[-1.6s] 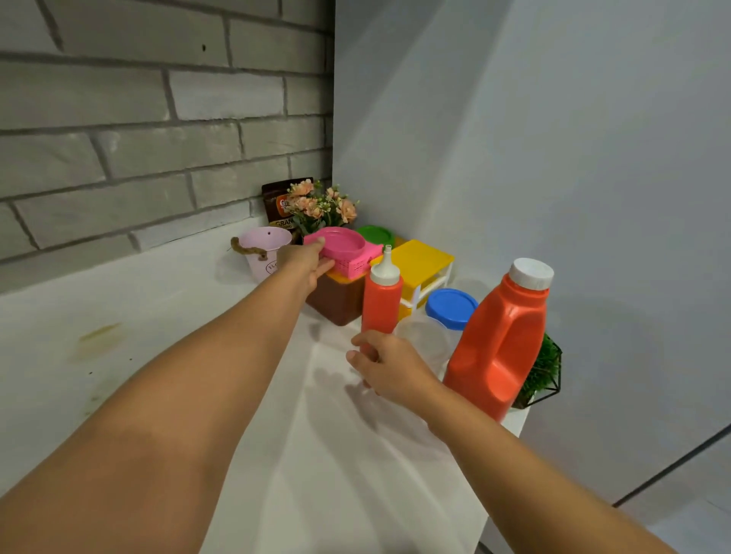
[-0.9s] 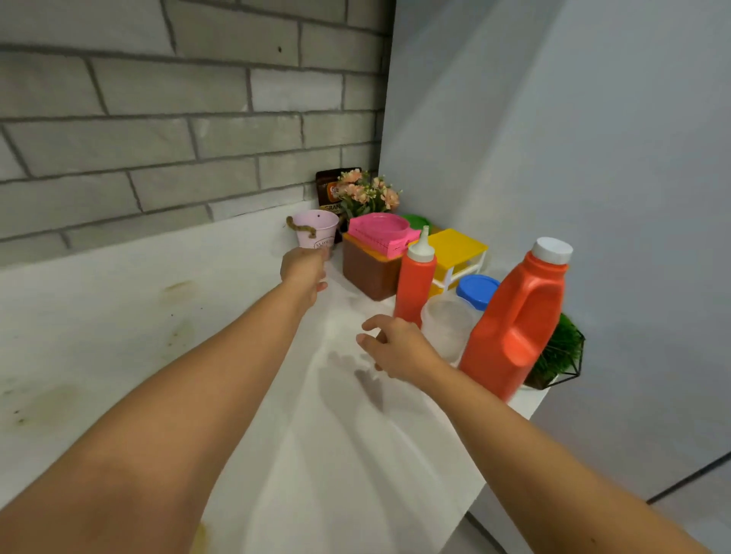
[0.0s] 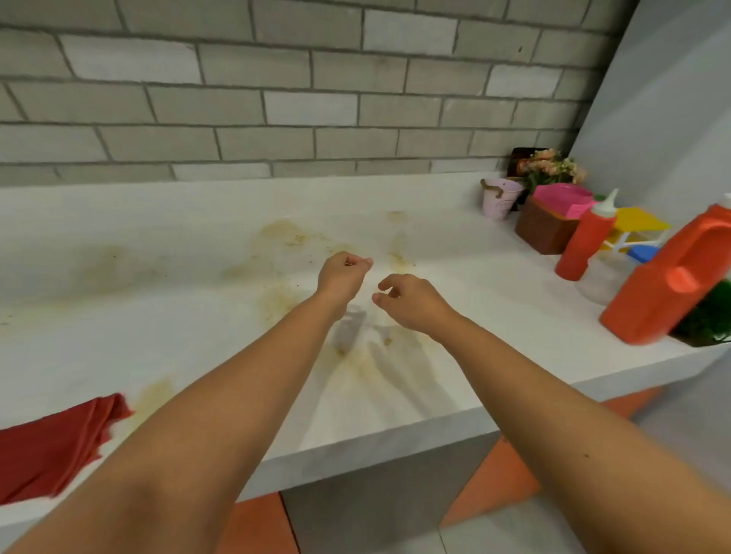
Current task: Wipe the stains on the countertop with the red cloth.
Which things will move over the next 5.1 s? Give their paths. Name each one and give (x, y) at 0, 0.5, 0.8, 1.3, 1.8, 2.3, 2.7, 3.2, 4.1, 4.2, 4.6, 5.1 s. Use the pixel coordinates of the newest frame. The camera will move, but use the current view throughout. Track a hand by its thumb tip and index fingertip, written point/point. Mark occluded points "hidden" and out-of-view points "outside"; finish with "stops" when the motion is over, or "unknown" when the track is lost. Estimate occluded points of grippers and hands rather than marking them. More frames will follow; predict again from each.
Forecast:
red cloth: (51, 448) (51, 448) (34, 451) outside outside outside outside outside outside outside outside outside
left hand: (369, 257)/(365, 266) (136, 368)/(128, 375) (67, 452)/(108, 417) (13, 462)/(40, 409) outside outside outside/(14, 430) outside outside outside outside outside
right hand: (373, 290)/(377, 282) (165, 353)/(173, 343) (107, 379)/(113, 369) (88, 384)/(88, 375) (38, 382)/(64, 369) (21, 376)/(67, 366) (9, 361)/(67, 374) (2, 371)/(78, 369) outside/(51, 380) outside/(50, 384) outside/(54, 387) (2, 369)/(62, 371)

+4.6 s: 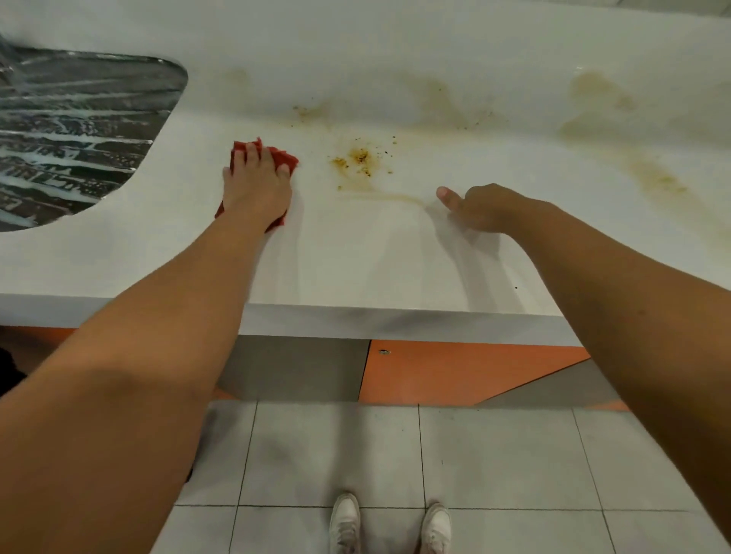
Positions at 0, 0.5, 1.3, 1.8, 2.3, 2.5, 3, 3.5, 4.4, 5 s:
red cloth: (259, 183) (329, 173) (397, 210) (365, 230) (223, 228) (233, 215) (299, 188) (310, 142) (267, 118) (315, 113)
left hand: (278, 165)/(258, 143) (348, 158)/(339, 137) (417, 203)/(423, 176) (383, 218)/(385, 187) (230, 210)/(215, 187) (244, 197)/(225, 175) (309, 170)/(304, 145) (322, 127)/(314, 107) (277, 103)/(265, 86) (329, 100)/(327, 83)
right hand: (441, 190)/(468, 212) (476, 184)/(483, 199) (489, 157)/(500, 159) (503, 164)/(507, 163) (465, 167)/(487, 177) (472, 167)/(488, 169) (466, 166)/(487, 178) (465, 158)/(483, 190) (427, 133)/(439, 137) (383, 95)/(390, 115)

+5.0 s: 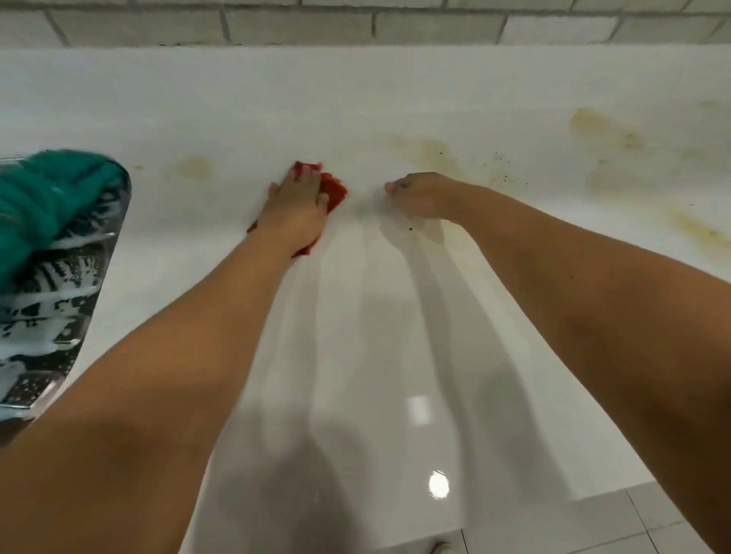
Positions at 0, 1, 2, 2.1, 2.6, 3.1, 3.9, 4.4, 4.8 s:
red cloth: (305, 206) (220, 198) (272, 156) (284, 174) (259, 140) (295, 146) (336, 152) (360, 174) (459, 310)
left hand: (321, 191)/(313, 167) (228, 178)/(188, 170) (280, 144)/(265, 128) (293, 160)/(283, 140) (264, 127)/(251, 116) (303, 133)/(294, 118) (345, 140)/(338, 126) (376, 165)/(377, 144) (488, 314)/(493, 277)
right hand: (392, 183)/(397, 198) (384, 170)/(385, 178) (376, 180)/(382, 178) (376, 178)/(382, 178) (374, 183)/(381, 181) (451, 185)/(451, 173) (518, 216)/(526, 224) (517, 214)/(522, 213) (580, 227)/(580, 211)

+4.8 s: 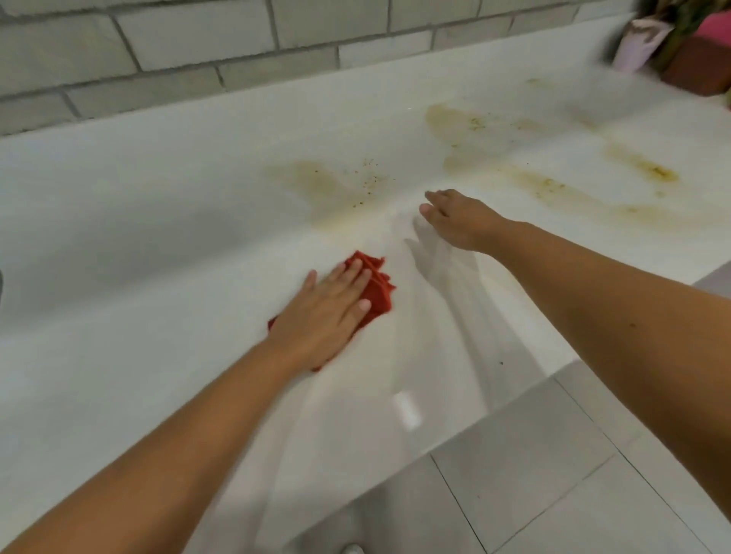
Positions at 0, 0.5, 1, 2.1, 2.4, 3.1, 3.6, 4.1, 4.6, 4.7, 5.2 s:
red cloth: (346, 303) (446, 301) (384, 314) (489, 414) (508, 393) (424, 398) (319, 385) (231, 382) (250, 291) (239, 261) (320, 257)
left hand: (368, 298)/(369, 265) (469, 290)/(455, 256) (410, 301)/(386, 271) (514, 418)/(507, 359) (536, 395)/(526, 342) (433, 370)/(411, 329) (336, 365)/(282, 335) (251, 377)/(206, 346) (260, 288)/(240, 259) (249, 257)/(226, 235) (318, 256)/(317, 225)
right hand: (424, 204)/(428, 192) (584, 250)/(577, 265) (646, 289)/(635, 299) (609, 308)/(623, 304) (600, 309)/(621, 315) (590, 312)/(623, 306) (577, 309)/(614, 331) (488, 268)/(491, 253) (446, 223)/(454, 222) (461, 222)/(464, 220) (433, 203)/(458, 230)

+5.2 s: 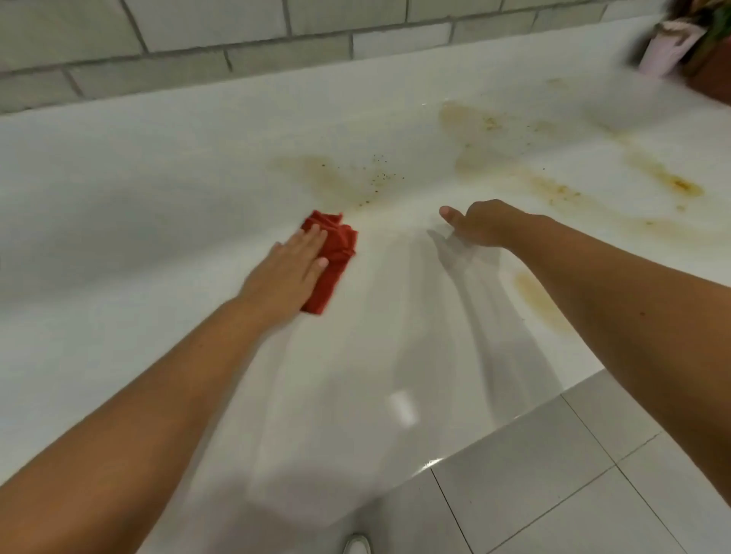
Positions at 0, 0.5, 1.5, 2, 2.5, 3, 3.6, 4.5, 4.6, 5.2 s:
red cloth: (323, 257) (278, 179) (349, 227) (303, 145) (403, 251) (354, 181) (446, 272) (454, 250) (520, 280) (543, 374)
left hand: (321, 256)/(322, 223) (288, 177)/(279, 160) (353, 223)/(359, 201) (307, 140)/(303, 134) (410, 250)/(415, 223) (366, 178)/(355, 163) (452, 267)/(451, 238) (473, 250)/(456, 223) (540, 280)/(523, 247) (596, 397)/(531, 307)
right hand: (444, 207)/(467, 236) (454, 207)/(461, 204) (443, 208)/(457, 206) (442, 213)/(459, 204) (460, 204)/(463, 196) (565, 220)/(556, 223) (640, 275)/(671, 267) (642, 273)/(671, 265) (642, 273)/(672, 264) (624, 279)/(642, 250)

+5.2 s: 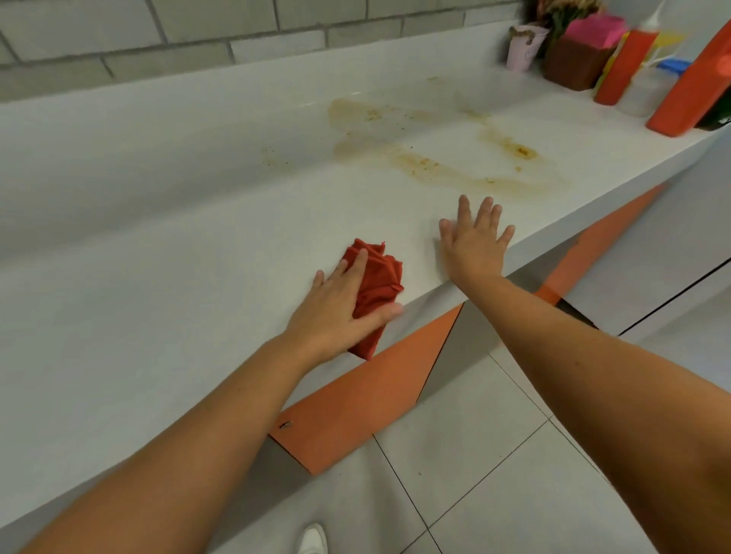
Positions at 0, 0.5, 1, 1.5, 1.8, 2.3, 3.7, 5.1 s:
red cloth: (370, 295) (370, 287) (265, 314) (179, 353) (314, 254) (317, 234) (272, 194) (271, 155)
left hand: (399, 301)/(364, 246) (207, 209)/(202, 197) (166, 209)/(171, 204) (68, 207)/(92, 197) (33, 219)/(65, 210) (49, 203)/(72, 202) (128, 151)/(138, 158) (128, 150)/(138, 157)
right hand: (447, 219)/(465, 197) (338, 275)/(354, 241) (240, 313)/(239, 279) (144, 360)/(141, 322) (282, 243)/(296, 223) (292, 223)/(308, 204) (256, 186)/(254, 173) (256, 147)/(257, 136)

